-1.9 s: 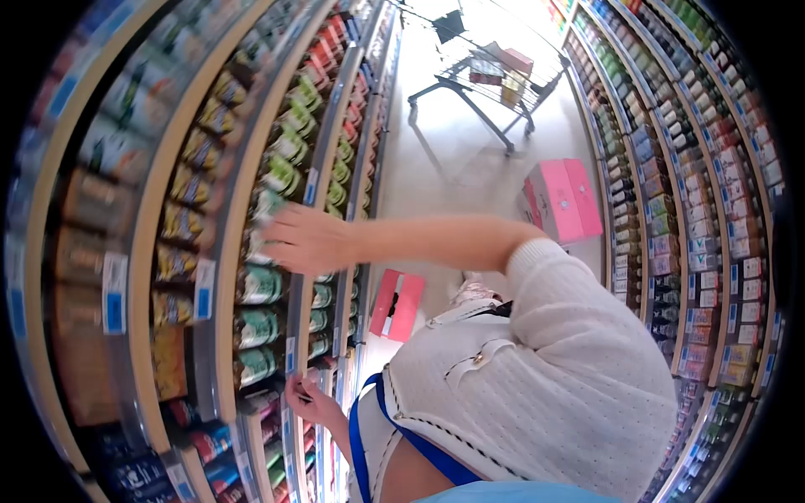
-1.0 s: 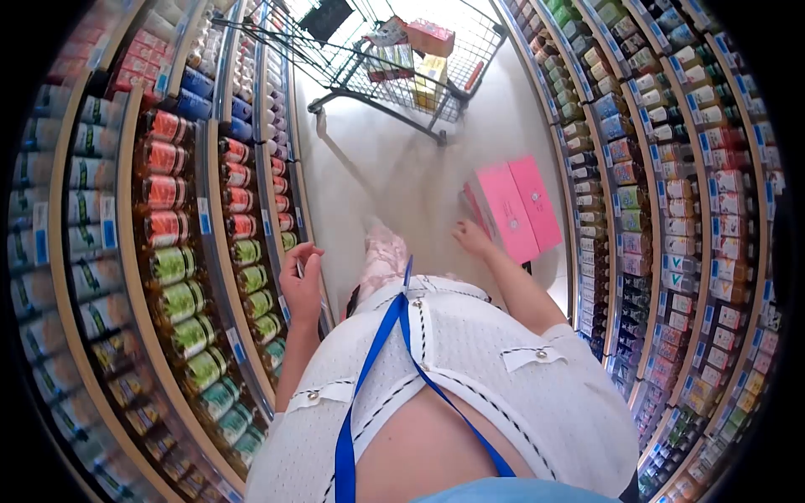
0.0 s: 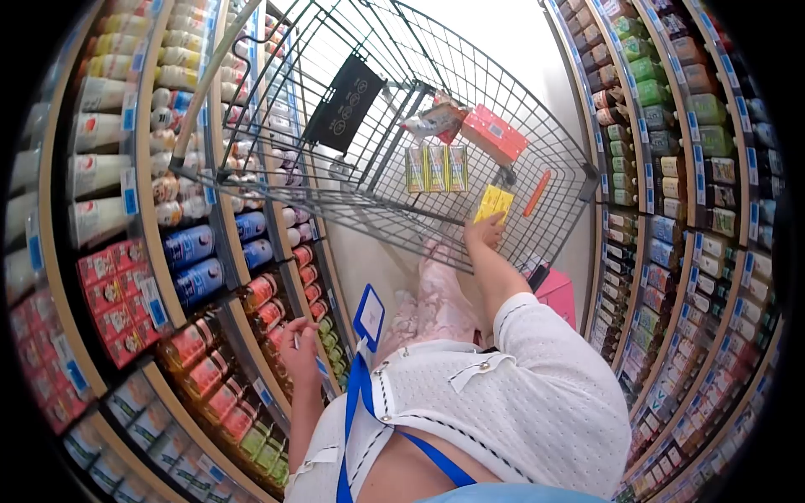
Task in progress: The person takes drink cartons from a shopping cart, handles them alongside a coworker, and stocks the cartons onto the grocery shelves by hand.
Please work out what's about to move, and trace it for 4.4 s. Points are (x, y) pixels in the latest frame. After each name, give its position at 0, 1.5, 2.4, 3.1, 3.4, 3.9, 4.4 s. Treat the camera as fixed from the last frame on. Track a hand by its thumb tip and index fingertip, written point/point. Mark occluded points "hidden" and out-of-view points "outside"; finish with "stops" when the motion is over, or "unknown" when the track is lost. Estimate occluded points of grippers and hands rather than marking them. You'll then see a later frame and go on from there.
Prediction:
yellow drink carton multipack: (492, 210) (334, 214) hidden (326, 468) (354, 490) (415, 494) (438, 489)
pink-orange drink carton multipack: (492, 135) (484, 124) (449, 149) (277, 410) (270, 459) outside outside
left hand: (307, 327)/(305, 319) (296, 254)/(329, 228) unknown
right hand: (470, 223)/(505, 214) (490, 142)/(503, 117) (474, 160)/(475, 139) (293, 439)/(278, 406) (263, 467)/(266, 447) outside outside

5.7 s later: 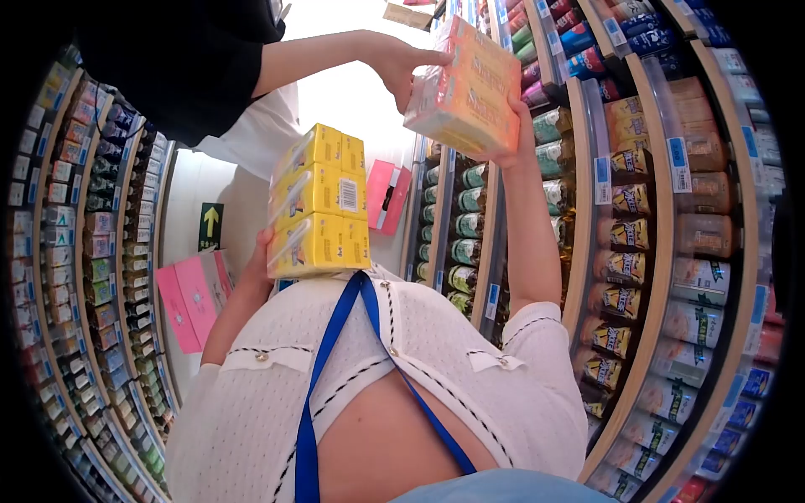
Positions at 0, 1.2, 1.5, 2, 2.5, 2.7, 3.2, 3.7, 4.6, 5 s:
yellow drink carton multipack: (320, 204) (315, 193) (316, 191) (335, 198) (412, 228) (430, 244) (448, 283) stops
pink-orange drink carton multipack: (464, 89) (397, 184) stops
left hand: (268, 224)/(305, 213) (260, 213)/(304, 207) (259, 211)/(303, 206) (285, 208)/(319, 205) (396, 228)/(387, 208) (412, 251)/(413, 227) (419, 289)/(408, 273) (413, 281)/(408, 270) stops
right hand: (510, 97)/(482, 87) (484, 52)/(468, 61) (478, 70)/(469, 75) (399, 173)/(377, 186) (445, 224)/(424, 217) (464, 256)/(444, 239) (471, 305)/(452, 283) stops

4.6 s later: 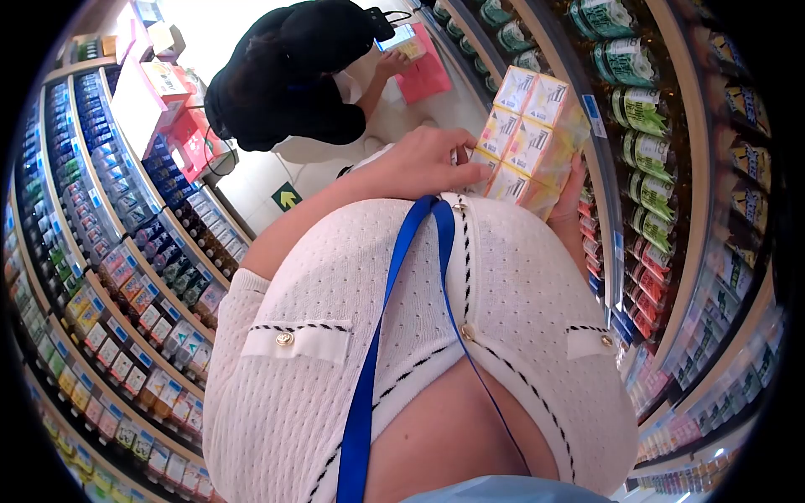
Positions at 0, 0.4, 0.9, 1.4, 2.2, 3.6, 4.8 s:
yellow drink carton multipack: (531, 141) (532, 141) (532, 145) (538, 146) (531, 152) stops
left hand: (484, 172)/(473, 150) (486, 171)/(473, 149) (486, 179)/(474, 161) (486, 171)/(476, 150) (469, 186)/(464, 159) (467, 193)/(454, 165) (469, 193)/(456, 169)
right hand: (579, 153)/(543, 130) (578, 152)/(542, 131) (573, 163)/(540, 145) (576, 153)/(546, 133) (576, 160)/(543, 138) (580, 177)/(552, 152) (577, 181)/(550, 152)

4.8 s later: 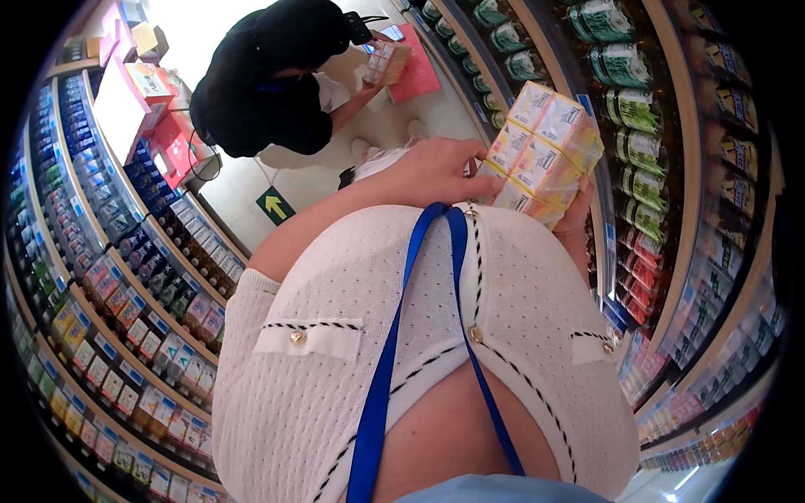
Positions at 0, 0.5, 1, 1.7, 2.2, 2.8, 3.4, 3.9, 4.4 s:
yellow drink carton multipack: (543, 153) (542, 154) (545, 157) (556, 156) (555, 145) (580, 147) (553, 156) (549, 154) (567, 156)
left hand: (498, 185)/(477, 163) (496, 184)/(478, 158) (501, 183)/(481, 160) (499, 186)/(487, 140) (499, 188)/(509, 128) (532, 136)/(550, 94) (520, 194)/(528, 145) (521, 181)/(524, 142) (531, 162)/(536, 137)
right hand: (584, 175)/(555, 148) (585, 174)/(557, 148) (583, 170)/(552, 148) (591, 175)/(569, 146) (570, 207)/(610, 131) (606, 169)/(589, 127) (588, 177)/(556, 129) (579, 168)/(554, 135) (589, 176)/(567, 133)

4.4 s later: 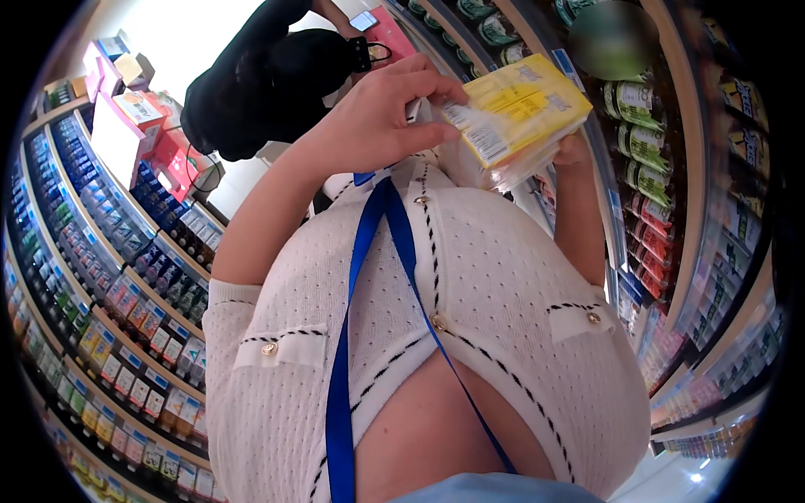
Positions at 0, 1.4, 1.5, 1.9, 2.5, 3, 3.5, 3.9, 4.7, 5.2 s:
yellow drink carton multipack: (518, 119) (498, 100) (503, 99) (496, 99) (485, 102) (508, 116) (518, 125) (534, 128) (530, 117) (536, 120)
left hand: (453, 137)/(458, 105) (435, 153)/(412, 90) (438, 152)/(413, 90) (428, 155)/(436, 75) (412, 174)/(409, 103) (445, 174)/(446, 109) (472, 178)/(470, 120) (501, 143)/(502, 84) (489, 104)/(465, 93) (480, 80)/(476, 81)
right hand: (559, 140)/(531, 93) (535, 113)/(500, 75) (538, 112)/(502, 73) (531, 107)/(504, 73) (533, 114)/(502, 69) (548, 145)/(520, 98) (545, 156)/(523, 108) (562, 150)/(541, 118) (568, 143)/(544, 97) (574, 150)/(552, 100)

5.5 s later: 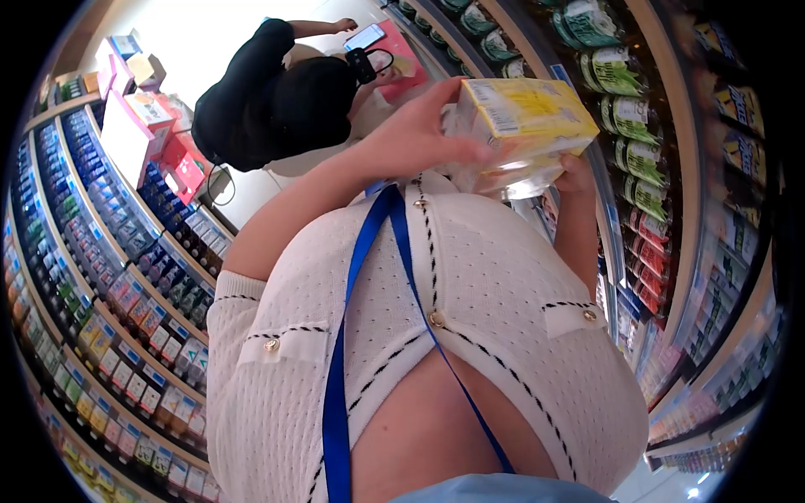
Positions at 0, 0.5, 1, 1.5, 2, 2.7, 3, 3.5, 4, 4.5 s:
yellow drink carton multipack: (522, 135) (531, 127) (530, 124) (514, 123) (514, 128) (511, 131) (508, 129) (513, 127) (510, 124) (506, 120)
left hand: (492, 158)/(467, 82) (500, 165)/(460, 84) (494, 162)/(451, 80) (476, 160)/(436, 83) (470, 168)/(433, 91) (467, 169)/(429, 97) (468, 165)/(427, 95) (473, 163)/(434, 92) (473, 160)/(430, 92) (470, 155)/(427, 90)
right hand: (562, 158)/(544, 120) (569, 163)/(554, 123) (579, 158)/(556, 127) (565, 149)/(550, 135) (569, 154)/(547, 125) (563, 155)/(540, 127) (556, 146)/(541, 136) (560, 147)/(547, 137) (558, 142)/(544, 129) (557, 136)/(538, 114)

